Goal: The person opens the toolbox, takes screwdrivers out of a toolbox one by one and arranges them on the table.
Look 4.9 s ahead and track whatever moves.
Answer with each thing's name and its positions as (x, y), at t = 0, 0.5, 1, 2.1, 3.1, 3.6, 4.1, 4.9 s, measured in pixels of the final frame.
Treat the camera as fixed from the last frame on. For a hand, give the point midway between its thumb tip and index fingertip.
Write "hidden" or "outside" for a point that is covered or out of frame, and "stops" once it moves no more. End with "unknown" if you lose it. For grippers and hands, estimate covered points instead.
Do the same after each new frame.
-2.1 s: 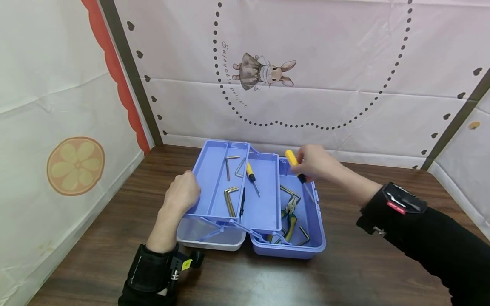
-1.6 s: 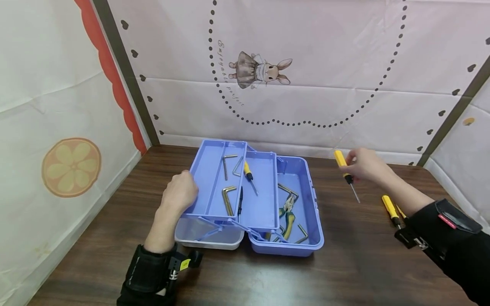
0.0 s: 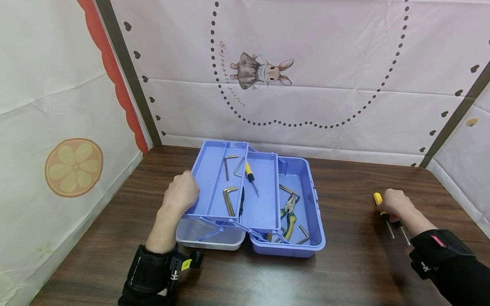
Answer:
yellow-handled screwdriver: (250, 177) (250, 177) (250, 177) (251, 177) (257, 175) (265, 165) (307, 157) (352, 184)

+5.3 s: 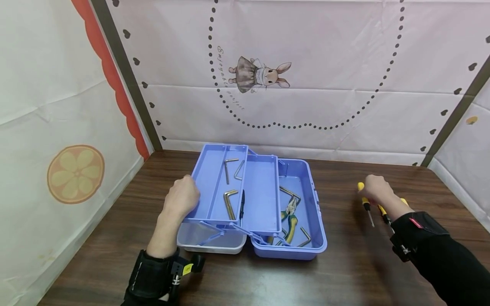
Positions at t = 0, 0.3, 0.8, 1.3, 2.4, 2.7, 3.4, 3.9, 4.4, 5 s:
left hand: (182, 188) (183, 188) (183, 187) (182, 187) (183, 189) (190, 177) (189, 177) (187, 181) stops
right hand: (352, 194) (355, 199) (355, 200) (335, 187) (302, 204) (304, 205) (304, 204) (303, 204) (304, 204) (278, 173)

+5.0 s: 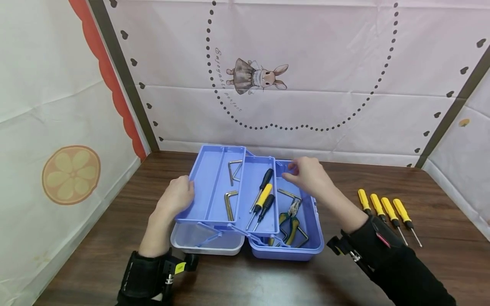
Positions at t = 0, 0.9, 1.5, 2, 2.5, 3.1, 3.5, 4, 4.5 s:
long black-handled screwdriver: (263, 185) (261, 187) (260, 187) (259, 186) (257, 173) (272, 150) (307, 153) (336, 177) (351, 198)
right hand: (275, 174) (251, 173) (252, 172) (249, 174) (246, 163) (263, 137) (297, 141) (324, 167) (337, 187)

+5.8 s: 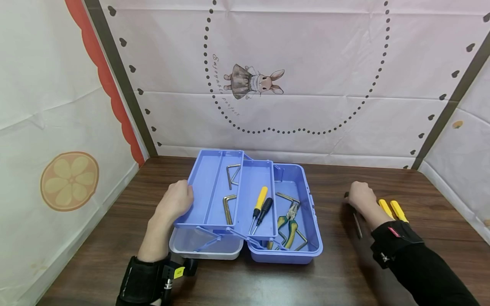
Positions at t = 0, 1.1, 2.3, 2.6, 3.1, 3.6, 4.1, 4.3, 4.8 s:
yellow-handled screwdriver: (259, 207) (259, 207) (258, 207) (258, 206) (260, 204) (263, 199) (289, 168) (310, 168) (338, 188)
right hand: (339, 197) (291, 167) (249, 189) (250, 188) (248, 187) (249, 180) (275, 152) (295, 151) (324, 174)

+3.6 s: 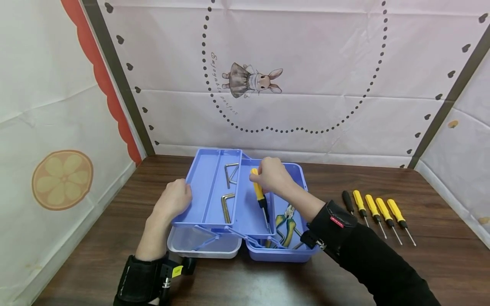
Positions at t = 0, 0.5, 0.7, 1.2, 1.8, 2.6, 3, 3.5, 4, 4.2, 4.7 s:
yellow-handled screwdriver: (261, 197) (288, 166) (308, 167) (336, 187) (341, 207) (342, 211) (341, 210) (339, 205) stops
right hand: (247, 179) (274, 150) (293, 150) (322, 173) (325, 190) (328, 191) (326, 189) (303, 178) (261, 187) (252, 190) (249, 191)

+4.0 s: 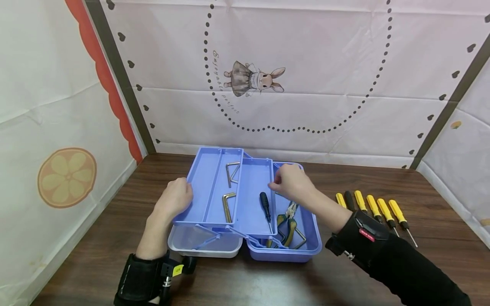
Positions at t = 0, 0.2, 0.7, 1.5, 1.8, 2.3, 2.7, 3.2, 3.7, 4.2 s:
short black-handled screwdriver: (266, 207) (266, 207) (267, 210) (264, 208) (264, 204) (287, 171) (320, 172) (332, 195) (331, 206) (333, 209)
right hand: (263, 187) (253, 190) (250, 190) (251, 196) (252, 194) (277, 161) (307, 160) (318, 185) (319, 191) (319, 193)

